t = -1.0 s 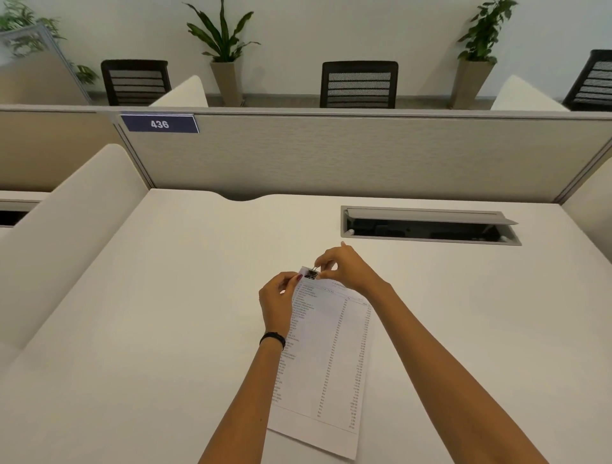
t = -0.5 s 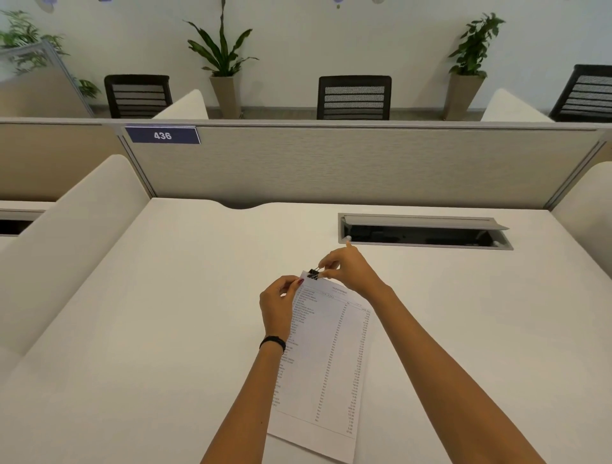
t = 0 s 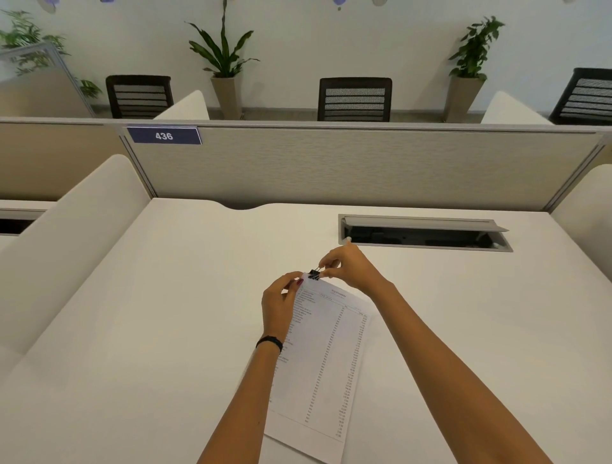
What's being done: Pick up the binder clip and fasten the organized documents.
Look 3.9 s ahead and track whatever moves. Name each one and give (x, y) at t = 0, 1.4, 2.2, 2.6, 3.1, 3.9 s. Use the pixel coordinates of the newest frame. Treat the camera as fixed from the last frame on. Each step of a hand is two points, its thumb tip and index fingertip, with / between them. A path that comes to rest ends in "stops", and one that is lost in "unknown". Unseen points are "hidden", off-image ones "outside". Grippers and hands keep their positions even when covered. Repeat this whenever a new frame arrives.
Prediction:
stack of printed documents: (314, 366) (346, 315) (353, 300) (331, 296) (305, 256) (300, 246)
black binder clip: (315, 275) (299, 244) (305, 222) (293, 222) (279, 204) (278, 203)
left hand: (300, 279)/(303, 275) (286, 253)/(288, 250) (298, 322)/(310, 316) (281, 308)/(282, 303) (266, 262)/(268, 260) (264, 252)/(263, 251)
right hand: (318, 271)/(319, 265) (382, 311)/(381, 300) (389, 302)/(386, 301) (371, 311)/(369, 301) (340, 267)/(339, 257) (336, 254)/(337, 249)

